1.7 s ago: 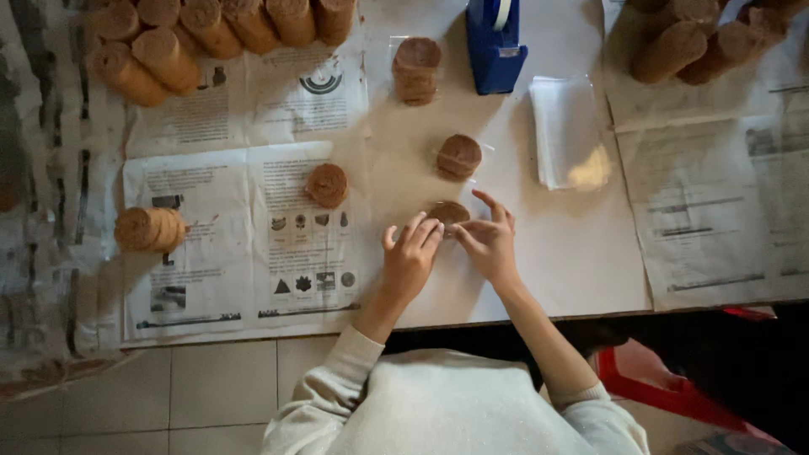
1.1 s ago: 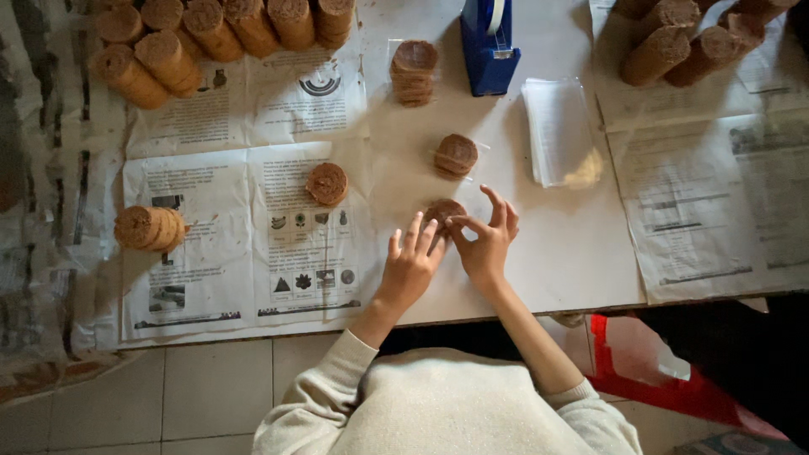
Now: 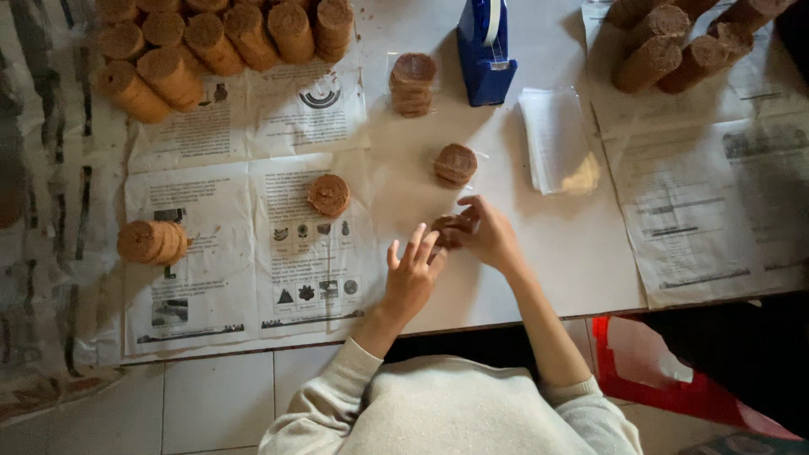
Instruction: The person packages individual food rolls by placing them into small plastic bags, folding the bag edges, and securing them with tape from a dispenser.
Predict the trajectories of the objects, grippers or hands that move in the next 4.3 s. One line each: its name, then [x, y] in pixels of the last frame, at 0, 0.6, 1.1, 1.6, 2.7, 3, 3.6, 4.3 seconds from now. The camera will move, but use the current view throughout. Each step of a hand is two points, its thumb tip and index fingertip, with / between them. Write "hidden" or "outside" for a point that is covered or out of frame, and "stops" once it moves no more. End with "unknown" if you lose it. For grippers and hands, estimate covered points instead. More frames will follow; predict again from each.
plastic-wrapped roll cake slice: [451, 229] [459, 214] [460, 154] [455, 164] stops
clear plastic wrapper: hidden hidden hidden hidden hidden [483, 207] [417, 245] hidden
left hand: [443, 258]/[444, 254] [431, 252]/[437, 226] [430, 256]/[430, 225] [431, 246]/[424, 208] [443, 256]/[440, 228] [448, 266]/[435, 233] [430, 284]/[430, 273] [426, 283]/[430, 272]
right hand: [454, 236]/[461, 208] [461, 217]/[464, 188] [464, 164]/[465, 133] [459, 189]/[453, 146] [596, 169]/[612, 148] [518, 220]/[510, 209] [398, 216]/[393, 197] [339, 224]/[323, 184]

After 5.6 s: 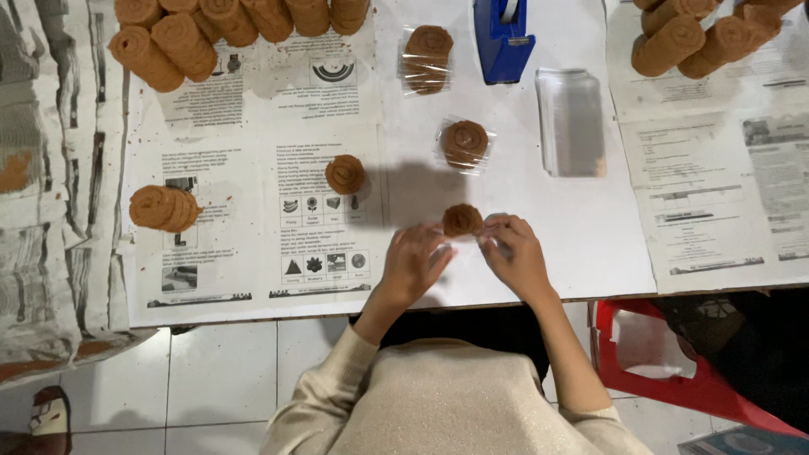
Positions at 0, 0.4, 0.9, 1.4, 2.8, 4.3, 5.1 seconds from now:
brown roll cake slice: [461, 221] [475, 208] [475, 208] [497, 213] [500, 207] [502, 198] [502, 192]
clear plastic wrapper: [460, 230] [476, 214] [475, 211] [498, 215] [503, 206] [505, 196] [504, 192]
left hand: [454, 252]/[447, 240] [463, 216]/[457, 210] [468, 224]/[468, 208] [481, 237]/[497, 217] [487, 217]/[490, 210] [493, 216]/[495, 206] [495, 203]/[495, 202]
right hand: [478, 240]/[480, 237] [489, 220]/[502, 207] [479, 237]/[470, 226] [515, 225]/[505, 214] [508, 215]/[510, 206] [519, 45]/[525, 51] [516, 101]/[523, 110]

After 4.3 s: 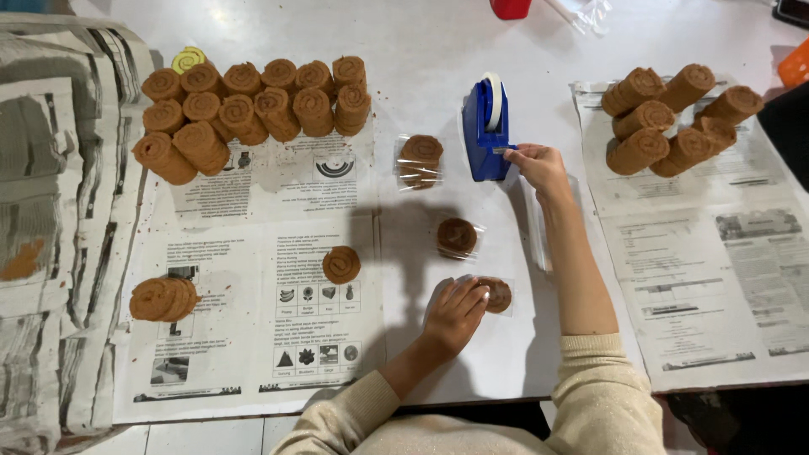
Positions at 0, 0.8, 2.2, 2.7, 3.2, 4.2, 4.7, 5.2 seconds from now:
brown roll cake slice: [493, 296] [493, 294] [492, 289] [491, 289] [510, 254] [429, 205] stops
clear plastic wrapper: [496, 296] [494, 295] [493, 289] [492, 287] [508, 255] [429, 207] stops
clear plastic wrapper: hidden hidden hidden hidden hidden hidden [555, 215] [554, 231]
stack of wrapped roll cake slices: [456, 241] [456, 241] [456, 241] [456, 241] [456, 241] [428, 217] stops
left hand: [485, 310]/[487, 301] [486, 300]/[486, 299] [484, 312]/[491, 307] [482, 309]/[494, 301] [432, 266]/[426, 239] [407, 228]/[405, 208] [412, 260]/[402, 229] [458, 299]/[451, 260]
right hand: [505, 152]/[511, 156] [503, 203]/[511, 209] [495, 295]/[511, 278] [495, 294]/[506, 280] [508, 261]/[531, 250] [445, 214]/[456, 193] [538, 258]/[547, 235] [533, 261]/[536, 251]

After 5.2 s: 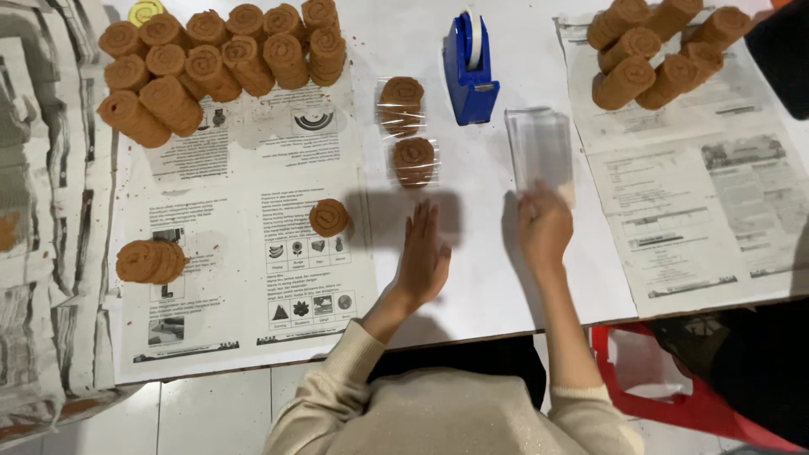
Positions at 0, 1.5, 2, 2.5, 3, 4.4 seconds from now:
brown roll cake slice: [329, 217] [440, 239] [428, 249] [435, 248] [434, 249] [436, 243]
clear plastic wrapper: [541, 171] [426, 252] [427, 257] [435, 257] [437, 260] [436, 244]
left hand: [447, 245]/[437, 206] [435, 291]/[419, 258] [430, 294]/[418, 273] [434, 313]/[423, 275] [431, 280]/[428, 270] [434, 263]/[432, 250]
right hand: [520, 203]/[523, 193] [442, 258]/[428, 226] [430, 268]/[420, 236] [439, 281]/[441, 235] [452, 271]/[453, 264] [439, 271]/[432, 255]

